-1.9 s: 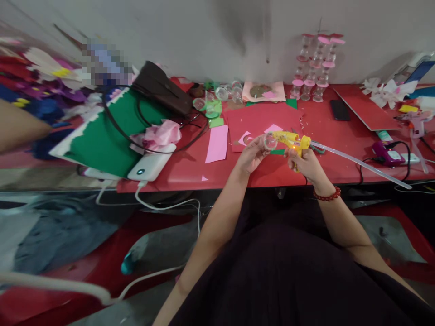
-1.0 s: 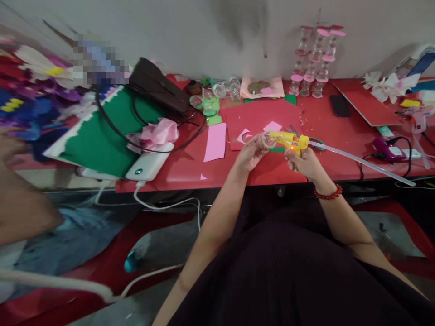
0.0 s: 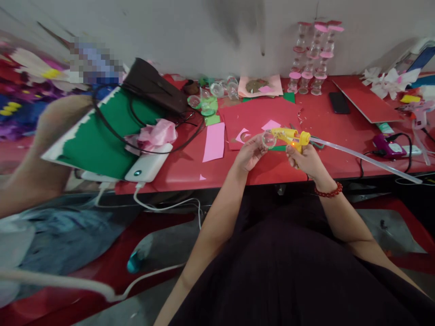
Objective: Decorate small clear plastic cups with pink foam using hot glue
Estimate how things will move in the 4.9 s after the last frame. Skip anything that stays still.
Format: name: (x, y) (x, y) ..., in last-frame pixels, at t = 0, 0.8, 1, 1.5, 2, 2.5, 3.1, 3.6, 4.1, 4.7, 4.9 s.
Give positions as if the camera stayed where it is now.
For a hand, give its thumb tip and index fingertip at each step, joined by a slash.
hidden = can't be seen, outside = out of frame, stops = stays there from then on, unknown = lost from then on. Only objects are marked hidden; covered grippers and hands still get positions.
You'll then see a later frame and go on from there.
yellow hot glue gun: (294, 138) (292, 140) (290, 142) (288, 145) (291, 147) (295, 145) (297, 144) (298, 141) stops
small clear plastic cup: (268, 139) (268, 140) (267, 139) (265, 135) (263, 133) (263, 132) (263, 133) (264, 134) (265, 135) (266, 137) (267, 138)
left hand: (263, 135)/(264, 136) (263, 135)/(263, 135) (262, 135)/(262, 136) (262, 136)/(260, 126) (259, 135)/(253, 123) (258, 135)/(252, 123) (259, 136)/(254, 125) (260, 135)/(257, 128) (259, 134)/(256, 126) (262, 136)/(259, 131) (263, 138)/(260, 132)
right hand: (283, 144)/(290, 157) (282, 146)/(289, 159) (279, 150)/(287, 161) (278, 154)/(285, 162) (280, 156)/(285, 162) (284, 153)/(291, 163) (287, 150)/(296, 165) (287, 147)/(290, 156) (288, 146)/(290, 156) (287, 146)/(291, 157) (287, 145)/(295, 158)

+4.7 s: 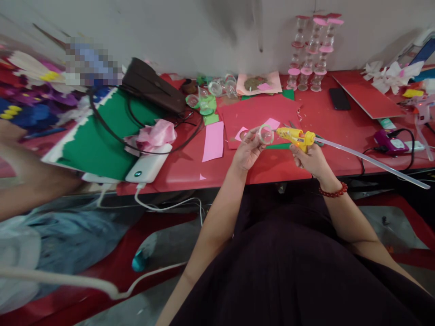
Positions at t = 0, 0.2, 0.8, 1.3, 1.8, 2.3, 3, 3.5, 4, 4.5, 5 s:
yellow hot glue gun: (298, 137) (299, 136) (298, 135) (296, 137) (298, 135) (300, 137) (332, 110) (331, 126) stops
small clear plastic cup: (265, 135) (266, 136) (268, 138) (270, 139) (269, 138) (265, 136) (249, 129) (246, 128) (250, 125) (269, 116) (270, 124)
left hand: (261, 134)/(258, 129) (262, 136)/(259, 130) (265, 137)/(262, 131) (267, 139)/(264, 134) (266, 139)/(263, 132) (261, 136)/(259, 131) (242, 125)/(245, 123) (242, 125)/(243, 120) (247, 124)/(243, 121) (271, 122)/(271, 111) (271, 128)/(274, 120)
right hand: (287, 143)/(291, 155) (287, 143)/(294, 155) (285, 142)/(294, 156) (282, 144)/(286, 153) (285, 143)/(293, 156) (288, 144)/(296, 157) (335, 122)/(331, 121) (327, 129)/(336, 128) (328, 127)/(337, 119) (306, 127)/(301, 126) (305, 130)/(299, 129)

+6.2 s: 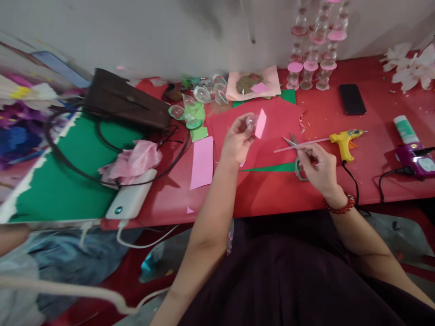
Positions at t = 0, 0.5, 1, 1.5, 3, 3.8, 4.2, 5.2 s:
small clear plastic cup: (253, 122) (260, 148) (262, 154) stops
small pink foam square: (260, 124) (269, 151) (268, 152) (270, 155) (269, 155) (265, 159) stops
left hand: (254, 127)/(252, 116) (257, 144)/(261, 139) (267, 152)/(257, 154) (267, 153)/(258, 157) (266, 164)/(264, 145) (265, 163)/(262, 149) (267, 165)/(263, 146) (270, 165)/(260, 133)
right hand: (299, 151)/(295, 152) (272, 150)/(280, 148) (276, 151)/(280, 151) (276, 152)/(282, 154) (278, 157)/(280, 159) (273, 158)/(277, 162) stops

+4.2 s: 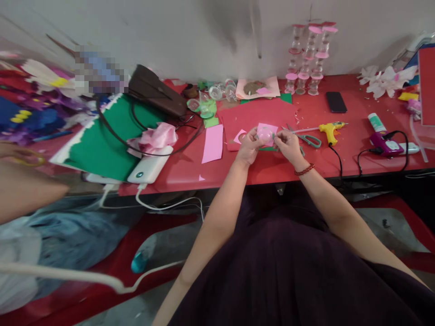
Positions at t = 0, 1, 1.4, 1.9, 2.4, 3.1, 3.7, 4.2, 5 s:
small clear plastic cup: (265, 135) (265, 135) (265, 136) (261, 136) (260, 137) (259, 138) (260, 137) (258, 135) (255, 134)
small pink foam square: (267, 134) (268, 134) (267, 134) (263, 134) (262, 135) (261, 136) (262, 136) (265, 131) (261, 127)
left hand: (268, 140)/(265, 129) (271, 139)/(262, 118) (268, 139)/(261, 117) (262, 137)/(259, 121) (261, 138)/(259, 127) (258, 135)/(258, 123) (256, 133)/(253, 120) (264, 138)/(260, 127) (257, 137)/(253, 127)
right hand: (271, 137)/(276, 142) (271, 137)/(276, 143) (269, 139)/(275, 145) (266, 138)/(270, 143) (265, 136)/(270, 142) (265, 137)/(270, 143) (265, 138)/(270, 143) (272, 136)/(270, 138) (268, 136)/(265, 136)

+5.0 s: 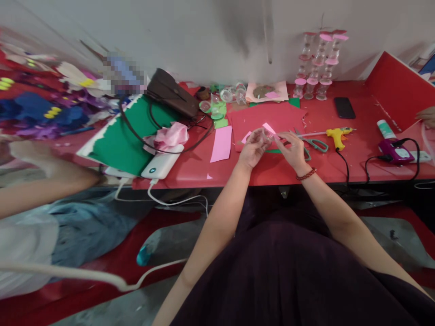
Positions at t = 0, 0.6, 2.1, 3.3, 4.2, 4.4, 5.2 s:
small pink foam square: (269, 129) (269, 133) (282, 125) (270, 135) stops
left hand: (265, 139)/(261, 130) (268, 138)/(265, 134) (258, 133)/(262, 130) (270, 135)/(270, 133) (268, 135)/(269, 134) (267, 135)/(268, 135) (264, 134)/(261, 128)
right hand: (276, 139)/(273, 139) (270, 145)/(265, 134) (287, 133)/(287, 137) (268, 142)/(268, 146) (267, 136)/(270, 144) (266, 135)/(270, 143) (285, 112)/(277, 125)

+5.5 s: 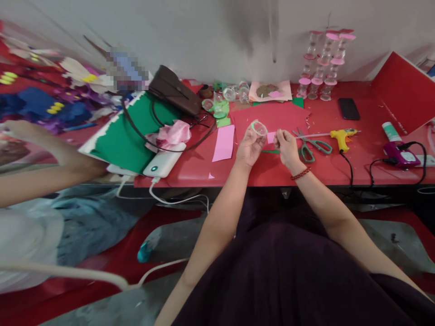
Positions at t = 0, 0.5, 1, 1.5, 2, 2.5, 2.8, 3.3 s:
small clear plastic cup: (258, 130) (259, 136) (260, 136) (259, 136) (261, 137) (250, 133) (239, 126) (271, 135)
left hand: (257, 130)/(254, 121) (261, 139)/(257, 127) (260, 135)/(259, 129) (255, 132)/(259, 127) (259, 135)/(262, 129) (245, 131)/(250, 126) (233, 126)/(236, 121) (266, 130)/(268, 130)
right hand: (277, 124)/(276, 138) (261, 130)/(268, 142) (264, 136)/(270, 147) (261, 142)/(261, 143) (269, 135)/(270, 141) (271, 135)/(269, 140) (231, 196)/(228, 200) (273, 131)/(269, 129)

